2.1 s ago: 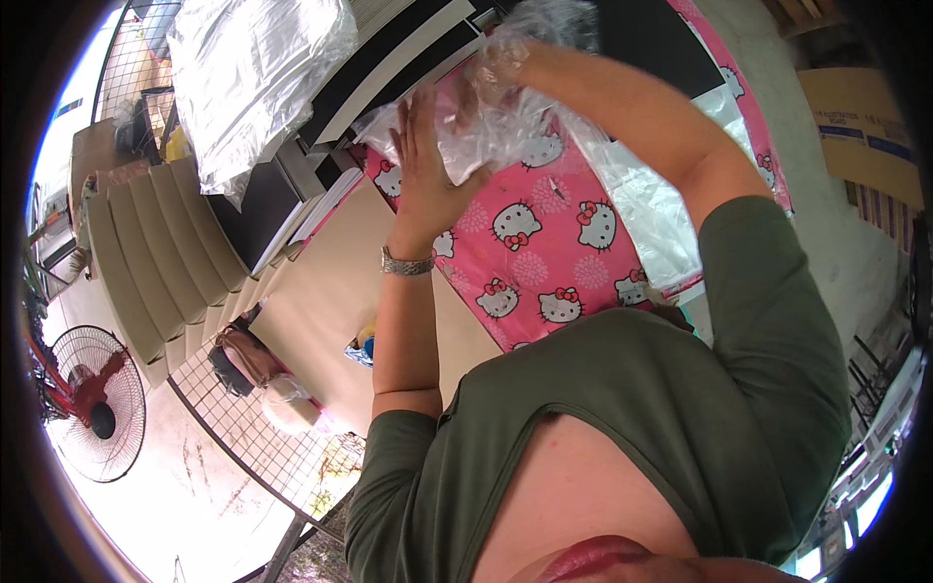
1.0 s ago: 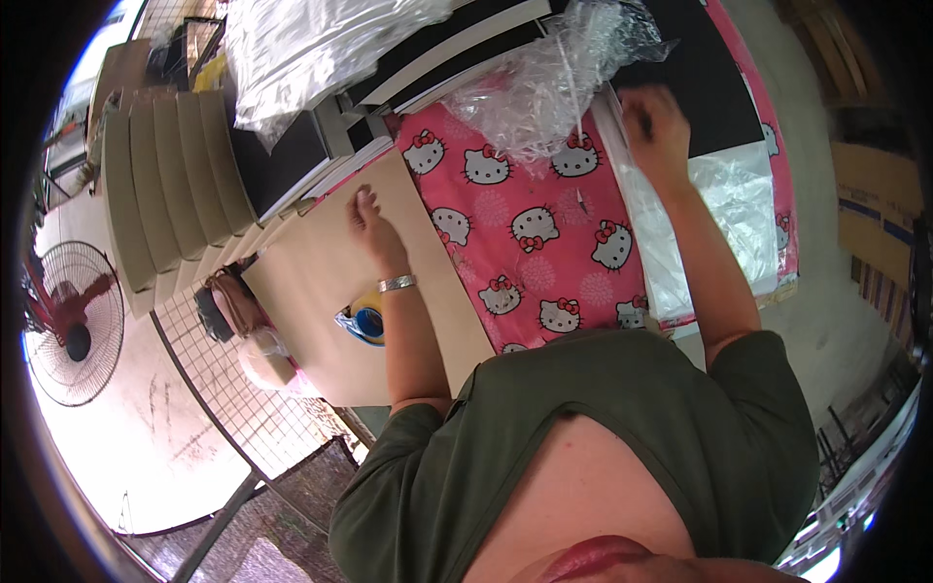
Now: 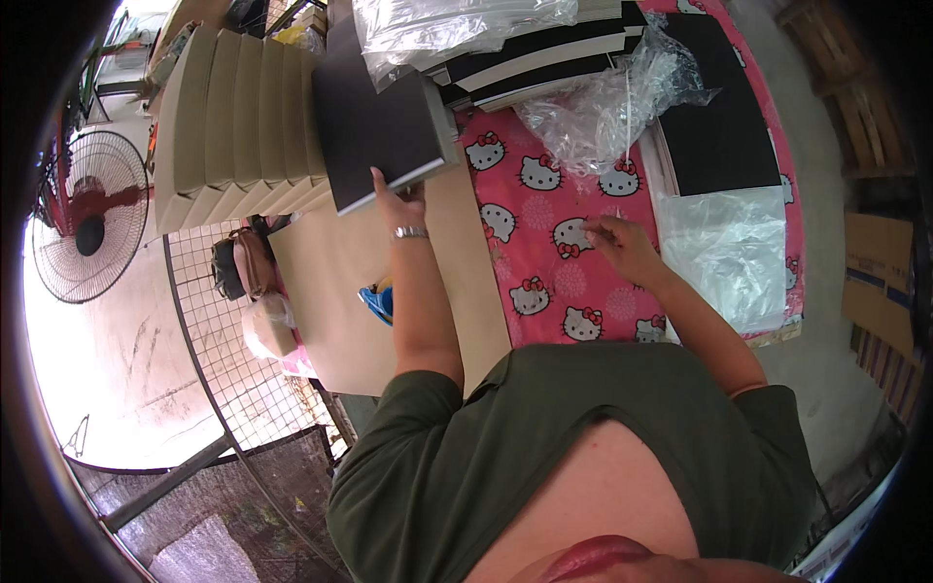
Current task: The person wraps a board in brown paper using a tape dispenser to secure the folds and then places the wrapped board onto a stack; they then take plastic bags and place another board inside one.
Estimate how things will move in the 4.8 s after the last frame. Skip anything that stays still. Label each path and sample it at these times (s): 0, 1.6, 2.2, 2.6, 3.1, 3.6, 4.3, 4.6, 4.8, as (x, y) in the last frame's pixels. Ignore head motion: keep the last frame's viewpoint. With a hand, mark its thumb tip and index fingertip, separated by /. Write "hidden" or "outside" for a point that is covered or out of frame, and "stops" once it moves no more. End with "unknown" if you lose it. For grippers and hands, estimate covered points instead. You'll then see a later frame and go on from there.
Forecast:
crumpled clear plastic wrap: (612, 102) (612, 102) (612, 102) (612, 102) (612, 102) (612, 102) (633, 76) (612, 106) (624, 96)
stack of black and white boards: (379, 124) (557, 303) (567, 292) (564, 300) (554, 296) (570, 291) stops
brown paper sheet: (372, 284) (372, 284) (372, 284) (372, 284) (392, 303) (401, 306) (401, 306) (404, 313) (402, 301)
left hand: (368, 171)/(385, 166) (574, 411)/(576, 411) (551, 393)/(564, 387) (511, 372)/(527, 363) (470, 384)/(480, 378) (512, 347)/(508, 333) (508, 380)/(492, 362) (417, 375)/(420, 374) (401, 382)/(398, 380)
right hand: (587, 239)/(581, 228) (610, 334)/(608, 328) (614, 339)/(616, 317) (612, 329)/(609, 325) (611, 312)/(606, 305) (619, 326)/(619, 323) (631, 76)/(643, 49) (621, 169)/(635, 132) (626, 291)/(642, 258)

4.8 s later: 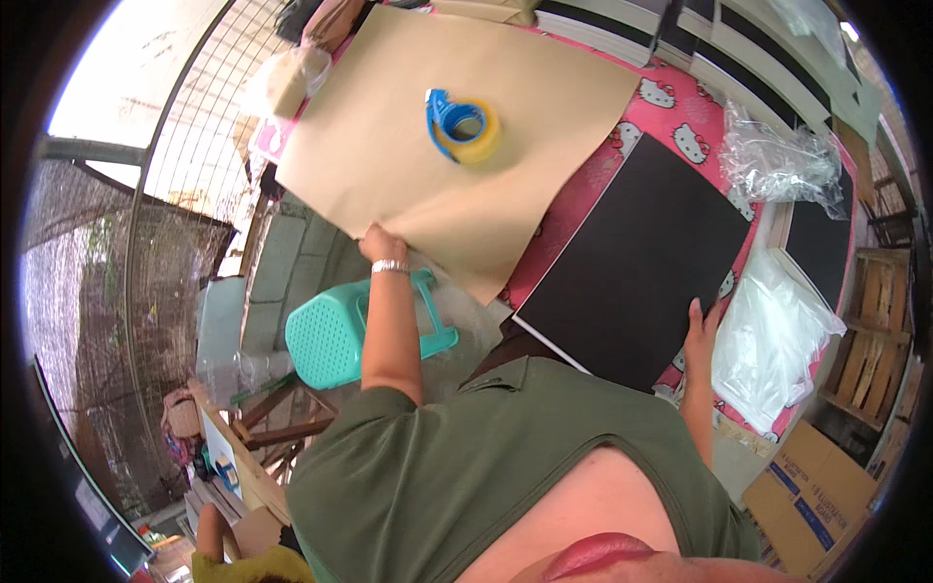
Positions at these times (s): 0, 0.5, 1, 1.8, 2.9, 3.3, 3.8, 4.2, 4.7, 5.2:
stack of black and white boards: (636, 262) (641, 256) (636, 250) (647, 300) (665, 320) (664, 333) (664, 407) stops
blue tape dispenser with yellow tape: (464, 127) (464, 127) (319, 115) (340, 127) stops
clear plastic bag: hidden hidden hidden hidden hidden (763, 342) (774, 370) (713, 400) (672, 347) (658, 371)
left hand: (364, 227)/(360, 226) (454, 156)/(423, 135) (373, 115)/(343, 112) (583, 294)/(578, 237) (584, 305)/(580, 255) (587, 300)/(601, 253) (648, 357)/(675, 330) (664, 349)/(662, 346) (660, 293)/(660, 280) (571, 263)/(585, 278)
right hand: (692, 297)/(717, 281) (697, 290)/(713, 274) (692, 288)/(712, 269) (675, 343)/(700, 319) (774, 326)/(791, 304) (723, 371)/(746, 335) (736, 361)/(741, 358) (689, 350)/(691, 350) (713, 296)/(712, 294) (720, 394)/(708, 374)

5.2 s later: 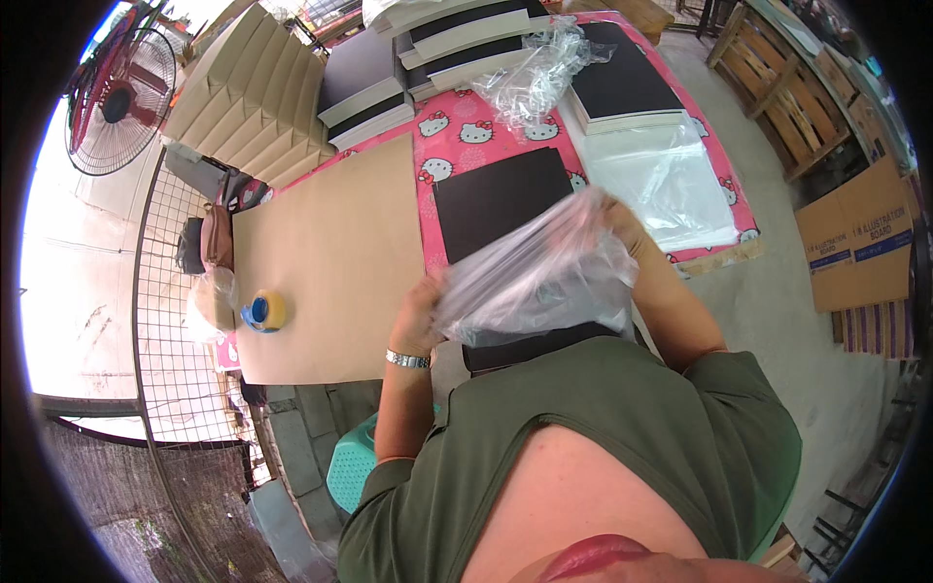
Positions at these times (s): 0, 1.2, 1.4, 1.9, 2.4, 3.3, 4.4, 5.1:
clear plastic bag: (532, 274) (503, 245) (512, 220) (488, 173) (484, 176) (458, 350) (537, 338) (423, 195)
black board: hidden hidden hidden (517, 257) (517, 257) (488, 349) (532, 334) (427, 203)
left hand: (426, 270)/(448, 272) (405, 265)/(425, 252) (431, 246)/(446, 241) (433, 181)/(434, 177) (428, 196)/(431, 189) (338, 324)/(333, 334) (419, 357)/(426, 347) (416, 287)/(408, 276)
right hand: (584, 237)/(563, 237) (579, 196)/(562, 188) (575, 157)/(564, 155) (557, 148)/(555, 144) (546, 152)/(547, 150) (680, 237)/(642, 182) (634, 305)/(597, 268) (521, 217)/(520, 206)

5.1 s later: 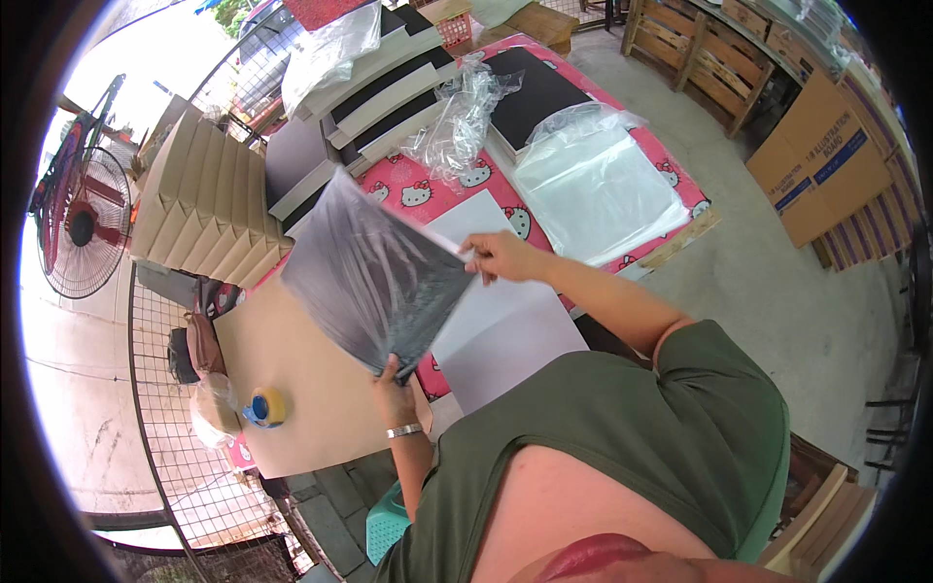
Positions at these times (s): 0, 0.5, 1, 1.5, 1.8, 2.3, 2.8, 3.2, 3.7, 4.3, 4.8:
clear plastic bag: (373, 274) (336, 335) (308, 360) stops
black board: (379, 280) (342, 340) (314, 363) stops
clear plastic bag: (598, 187) (583, 184) (593, 185) (567, 245) (533, 289) (459, 356) (446, 345) (519, 318) (487, 304) (435, 268) (430, 236)
left hand: (395, 357)/(386, 348) (367, 389)/(368, 393) (402, 369)/(370, 359) (509, 293)/(505, 284) (471, 282)/(457, 280) (357, 343)/(367, 330) (344, 369)/(353, 349) (436, 387)/(438, 361) (429, 363)/(437, 339) (381, 291)/(385, 286) (386, 263)/(385, 254)
right hand: (472, 267)/(469, 256) (577, 114)/(591, 96) (550, 237)/(544, 232) (515, 272)/(514, 264) (497, 261)/(499, 259) (543, 347)/(533, 348) (506, 271)/(502, 271) (522, 202)/(511, 224) (520, 213)/(509, 209) (484, 214)/(476, 205) (480, 191)/(479, 184)

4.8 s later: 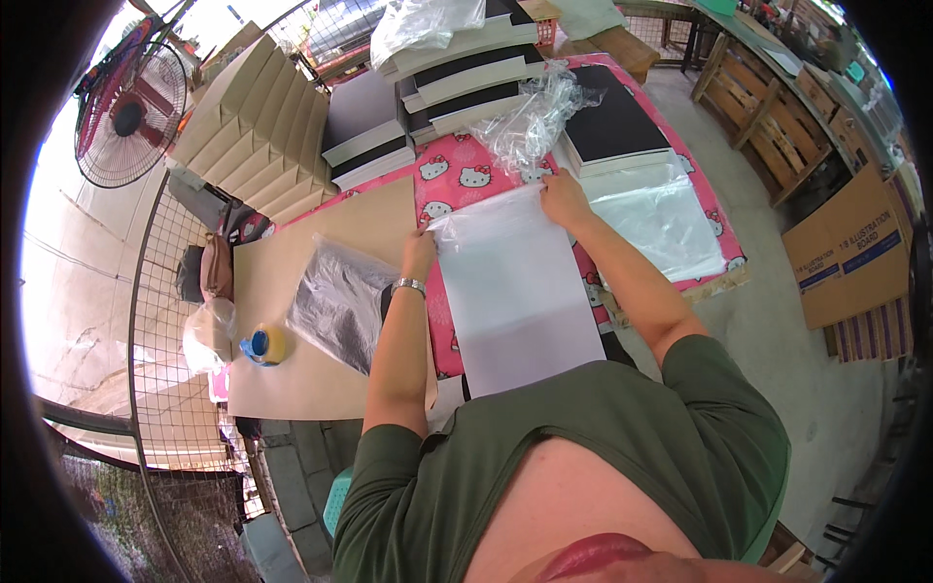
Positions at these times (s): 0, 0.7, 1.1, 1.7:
clear plastic bag: (488, 216) (494, 294) (462, 203) (478, 232)
white board: (515, 291) (501, 310) (483, 249) (487, 252)
left hand: (433, 230)/(433, 222) (344, 303)/(352, 290) (347, 276)/(363, 244) (456, 321)/(444, 305)
right hand: (546, 187)/(546, 181) (632, 218)/(606, 191) (600, 201)/(583, 163) (578, 285)/(588, 260)

